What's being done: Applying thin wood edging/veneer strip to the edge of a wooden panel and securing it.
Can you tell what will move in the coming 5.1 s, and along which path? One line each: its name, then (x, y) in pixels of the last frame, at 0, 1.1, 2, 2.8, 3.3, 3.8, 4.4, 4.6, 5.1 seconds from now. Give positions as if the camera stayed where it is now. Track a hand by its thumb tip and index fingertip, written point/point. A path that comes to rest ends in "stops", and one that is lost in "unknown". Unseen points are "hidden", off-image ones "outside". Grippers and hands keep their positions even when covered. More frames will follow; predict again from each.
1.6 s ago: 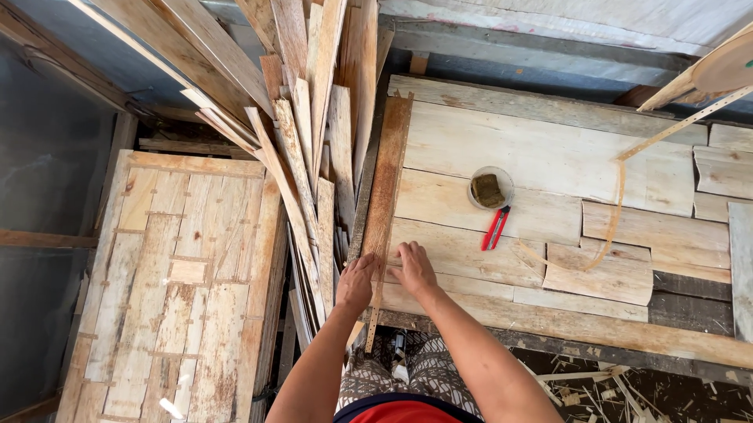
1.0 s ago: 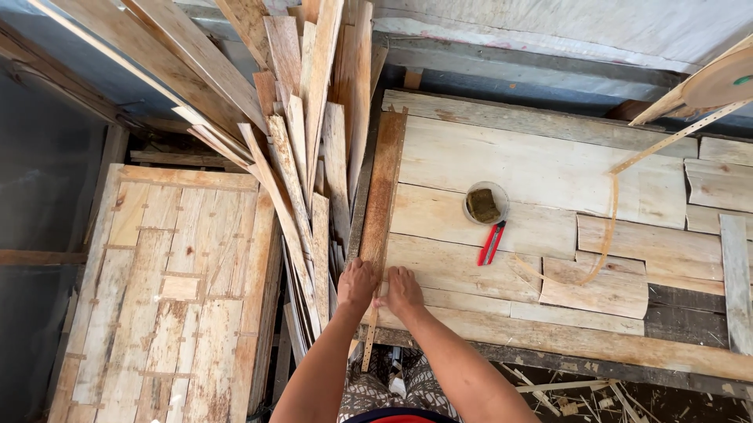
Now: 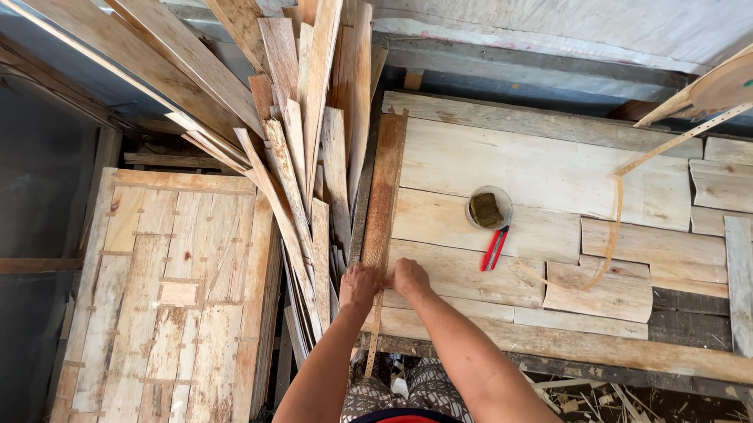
strip of brown perforated paper tape: (374, 335) (372, 333) (374, 332) (371, 331) (369, 333) (371, 332) (376, 315) (378, 313) (376, 323)
left hand: (378, 290)/(373, 276) (377, 286)/(370, 275) (375, 279)/(369, 274) (375, 284)/(370, 272) (368, 282)/(366, 270) (364, 300)/(357, 296) (382, 316)/(372, 318) (382, 315)/(375, 321) (411, 324)/(401, 325)
right hand: (401, 278)/(401, 279) (379, 275)/(402, 271) (377, 258)/(398, 272) (375, 255)/(399, 270) (380, 276)/(389, 273) (383, 304)/(390, 300) (382, 298)/(393, 299) (377, 298)/(393, 297) (377, 297)/(399, 293)

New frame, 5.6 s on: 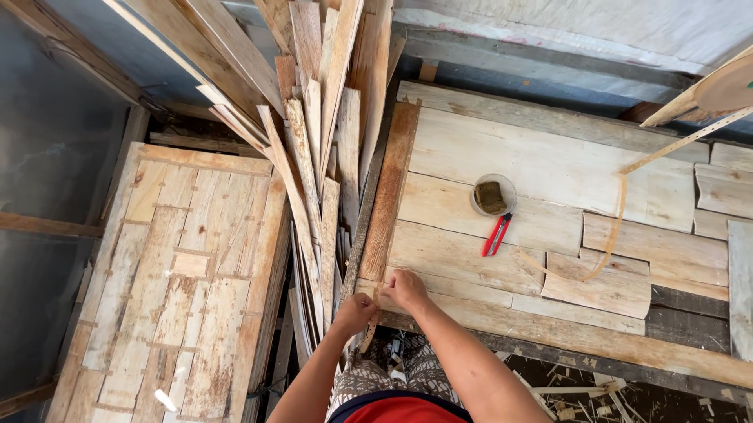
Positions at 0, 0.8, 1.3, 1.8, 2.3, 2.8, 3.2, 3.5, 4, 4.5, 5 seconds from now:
strip of brown perforated paper tape: (373, 320) (438, 249) (477, 216) (488, 185) (489, 191) (478, 204) (475, 209) (465, 214) (466, 224) (449, 239) (410, 287)
left hand: (377, 305)/(371, 310) (434, 264)/(431, 268) (471, 226)/(467, 234) (480, 199)/(473, 213) (483, 204)/(476, 218) (481, 213)/(470, 225) (470, 227)/(465, 236) (461, 234)/(457, 239) (460, 245)/(456, 248) (442, 261)/(440, 265) (415, 296)/(411, 303)
right hand: (380, 292)/(393, 288) (446, 240)/(447, 238) (473, 216)/(471, 221) (496, 185)/(505, 179) (482, 195)/(511, 182) (483, 192)/(506, 186) (488, 184)/(507, 182) (500, 179)/(500, 180) (487, 198)/(488, 199) (460, 212)/(460, 215) (404, 245)/(407, 246)

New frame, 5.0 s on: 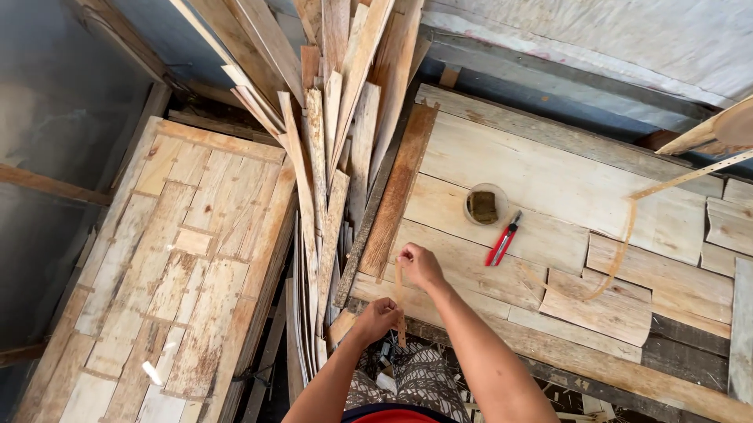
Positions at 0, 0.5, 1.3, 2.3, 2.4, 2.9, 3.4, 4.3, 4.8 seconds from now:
strip of brown perforated paper tape: (399, 301) (376, 308) (377, 309) (376, 310) (376, 311) (394, 330) (367, 310) (351, 264) (351, 264)
left hand: (402, 310)/(398, 316) (376, 319)/(371, 326) (377, 319)/(371, 324) (376, 321)/(370, 326) (376, 320)/(370, 326) (395, 315)/(387, 321) (364, 298)/(365, 303) (349, 261)/(355, 266) (351, 263)/(355, 269)
right hand: (397, 259)/(401, 260) (370, 270)/(374, 270) (369, 269)/(374, 269) (368, 278)/(378, 267) (368, 281)/(376, 266) (372, 277)/(381, 259) (370, 289)/(377, 269) (374, 267)/(374, 270) (375, 259)/(376, 268)

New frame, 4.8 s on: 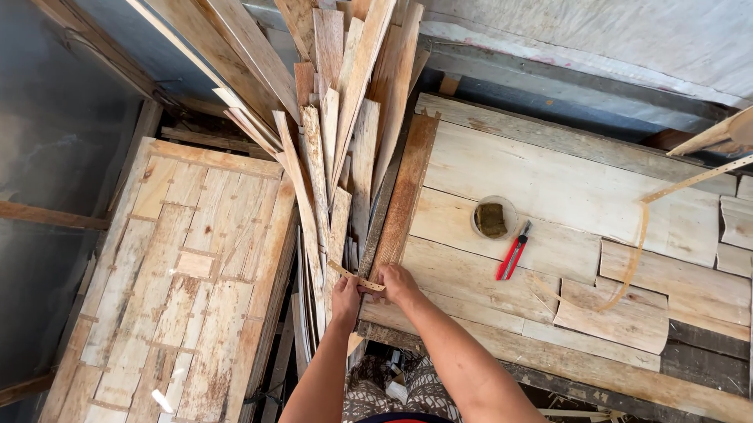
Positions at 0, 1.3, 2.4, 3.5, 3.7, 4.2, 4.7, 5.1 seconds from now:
strip of brown perforated paper tape: (356, 277) (349, 273) (481, 256) (475, 231) (474, 232) (451, 195) (435, 155) (428, 147)
left hand: (356, 277)/(360, 283) (357, 277)/(355, 278) (472, 267)/(468, 276) (474, 236)/(461, 244) (473, 235)/(458, 246) (442, 207)/(440, 213) (421, 167)/(422, 170) (418, 148)/(416, 150)
right hand: (381, 271)/(382, 281) (376, 302)/(383, 284) (488, 251)/(487, 255) (477, 225)/(507, 215) (480, 221)/(504, 215) (495, 201)/(509, 201) (466, 166)/(472, 165) (445, 140)/(446, 137)

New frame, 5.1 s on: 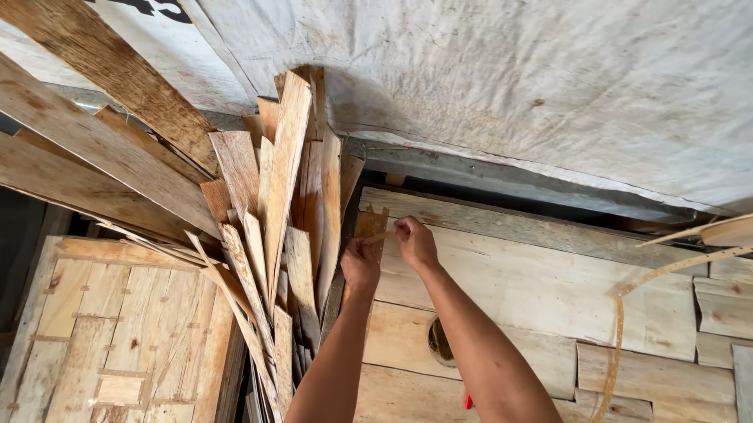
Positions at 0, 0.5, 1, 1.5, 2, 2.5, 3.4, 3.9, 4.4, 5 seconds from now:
strip of brown perforated paper tape: (376, 237) (368, 225) (365, 223) (365, 223) (367, 222) (373, 221) (373, 219) (372, 216) (375, 212) (377, 210)
left hand: (365, 242)/(364, 241) (354, 236)/(354, 237) (356, 231)/(352, 238) (355, 235)/(347, 242) (353, 236)/(348, 241) (355, 236)/(346, 241) (370, 237)/(369, 236) (380, 250)/(374, 245) stops
right hand: (395, 229)/(397, 224) (383, 218)/(380, 215) (375, 214)/(379, 214) (373, 214)/(378, 217) (381, 213)/(382, 212) (369, 217)/(384, 214) (366, 216)/(390, 204) (365, 213)/(385, 207) (366, 219)/(386, 208) (380, 207)/(387, 208)

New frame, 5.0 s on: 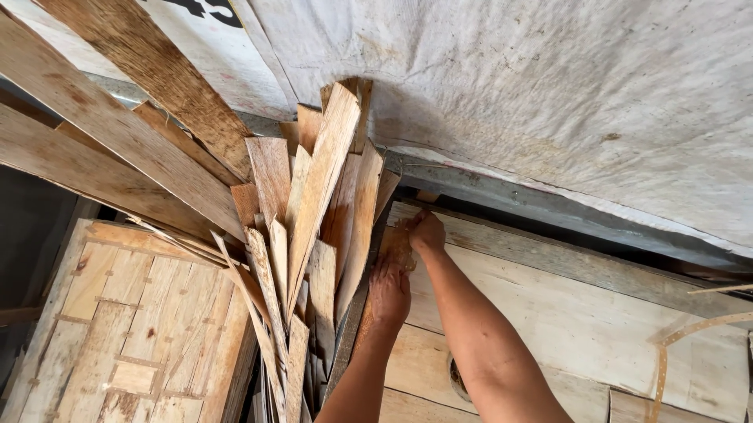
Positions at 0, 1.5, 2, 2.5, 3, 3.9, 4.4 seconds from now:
strip of brown perforated paper tape: (404, 226) (464, 357) (460, 360) (456, 362) (446, 417) outside outside
clear plastic cup with sponge: (456, 376) (474, 372) (466, 364) (461, 352) (478, 358) stops
left hand: (403, 271)/(398, 265) (462, 368)/(451, 365) (455, 365)/(448, 365) (451, 383)/(441, 385) outside outside outside
right hand: (407, 223)/(414, 224) (466, 358)/(488, 340) (461, 351)/(483, 344) (472, 336)/(484, 334) (486, 405)/(487, 394) outside outside

